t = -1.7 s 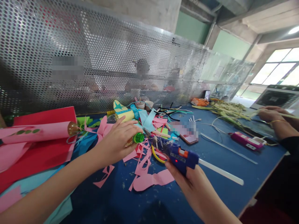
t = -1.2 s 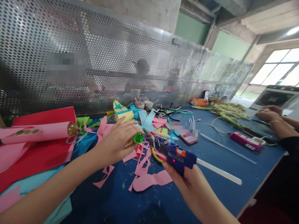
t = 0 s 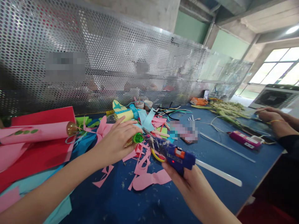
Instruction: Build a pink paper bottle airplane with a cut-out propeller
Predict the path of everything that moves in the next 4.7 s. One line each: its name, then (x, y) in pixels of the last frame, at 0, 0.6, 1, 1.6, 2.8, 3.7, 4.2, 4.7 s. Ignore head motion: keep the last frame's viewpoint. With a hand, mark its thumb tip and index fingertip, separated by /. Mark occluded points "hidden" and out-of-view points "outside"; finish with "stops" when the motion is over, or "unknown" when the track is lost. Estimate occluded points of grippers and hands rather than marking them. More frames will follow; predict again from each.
blue hot glue gun: (177, 157) (177, 156) (178, 156) (180, 159) (180, 158) (179, 156) (180, 157) (208, 150)
right hand: (165, 164)/(160, 162) (167, 163)/(162, 160) (167, 164)/(163, 164) (167, 167)/(161, 165) (167, 167)/(164, 164) (166, 164)/(160, 154) (166, 166)/(162, 153) (197, 152)/(193, 159)

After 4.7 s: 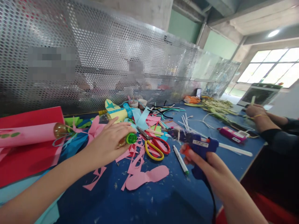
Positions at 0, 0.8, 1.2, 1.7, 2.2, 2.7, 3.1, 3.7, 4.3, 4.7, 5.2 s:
blue hot glue gun: (198, 147) (213, 146) (213, 153) stops
pink paper propeller cut-out: (148, 177) (148, 177) (148, 177) (148, 172) (152, 169) (153, 163) (160, 154) (136, 150) (135, 148) stops
left hand: (131, 141)/(136, 136) (132, 142)/(136, 136) (133, 145)/(136, 140) (134, 144)/(136, 139) (134, 146)/(135, 140) (132, 146)/(136, 141) (128, 145)/(134, 141) (129, 151)/(135, 144) (128, 153)/(136, 143) (132, 152)/(137, 145) (133, 152)/(136, 145)
right hand: (188, 149)/(185, 156) (211, 148)/(226, 153) (173, 167)/(169, 166) (155, 176)/(154, 169) (162, 173)/(159, 174) (168, 175)/(158, 172) (162, 154)/(162, 155) (142, 145)/(147, 142) (139, 144)/(144, 142) (137, 145)/(143, 142) (134, 152)/(141, 135)

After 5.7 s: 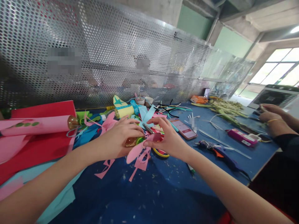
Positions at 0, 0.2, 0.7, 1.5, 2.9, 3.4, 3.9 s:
pink paper-wrapped bottle airplane with green cap: (120, 133) (120, 136) (120, 137) (119, 138) (116, 141) (114, 141) (107, 142)
pink paper propeller cut-out: (144, 144) (144, 148) (145, 152) (143, 164) (147, 151) (146, 146) (147, 148)
left hand: (141, 144)/(144, 142) (138, 145)/(143, 148) (138, 148)/(138, 152) (117, 121)/(121, 118) (118, 149)/(124, 135) (123, 141)/(127, 120) (81, 130)/(84, 132)
right hand: (143, 144)/(147, 126) (144, 147)/(146, 129) (142, 155)/(145, 140) (140, 149)/(145, 157) (152, 137)/(147, 135) (147, 142)/(145, 135) (139, 149)/(138, 140)

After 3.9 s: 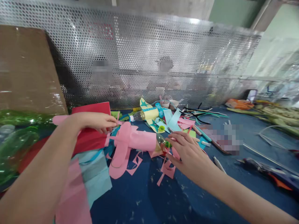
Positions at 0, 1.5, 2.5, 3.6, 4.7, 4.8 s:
pink paper-wrapped bottle airplane with green cap: (136, 139) (143, 135) hidden (138, 128) (138, 132) (138, 132)
pink paper propeller cut-out: (175, 151) (172, 133) hidden (165, 135) stops
long rectangular pink paper sheet: (72, 196) (72, 196) (72, 196) (72, 196) outside outside
left hand: (117, 125)/(118, 127) (125, 137)/(128, 128) unknown
right hand: (167, 151)/(166, 141) (169, 135)/(165, 130) (173, 147)/(169, 146) (129, 187)/(126, 182) outside/(67, 218) outside

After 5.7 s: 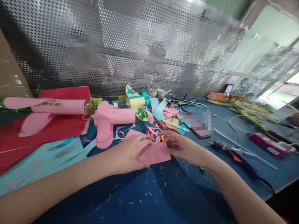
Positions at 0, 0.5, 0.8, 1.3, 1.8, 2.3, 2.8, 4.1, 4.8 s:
long rectangular pink paper sheet: (152, 154) (150, 154) (156, 150) (156, 161) (161, 159) (155, 159) (153, 168) (160, 163) (152, 164)
left hand: (149, 167)/(153, 145) (144, 148)/(144, 149) (136, 148)/(139, 146) (127, 162)/(138, 148) (146, 172)/(156, 160) (147, 159)/(152, 159) (147, 167)/(155, 162) (147, 169)/(147, 180) (129, 167)/(126, 172)
right hand: (165, 148)/(157, 137) (168, 148)/(166, 146) (174, 149)/(172, 146) (180, 162)/(174, 156) (177, 136)/(179, 146) (194, 150)/(194, 146) (181, 158)/(182, 155) (171, 168)/(171, 172) (171, 166)/(176, 172)

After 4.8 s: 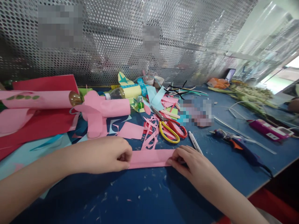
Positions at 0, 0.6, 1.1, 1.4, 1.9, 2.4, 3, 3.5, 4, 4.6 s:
left hand: (124, 163)/(121, 170) (123, 161)/(117, 171) (118, 163)/(113, 168) (118, 163)/(113, 169) (119, 159)/(113, 167) unknown
right hand: (170, 158)/(175, 164) (168, 157)/(176, 163) (168, 158)/(176, 164) (168, 156)/(176, 164) (169, 156)/(175, 163) (167, 155)/(175, 162) (172, 153)/(177, 158) (177, 176)/(166, 164) (191, 170)/(180, 157) (179, 173)/(168, 163)

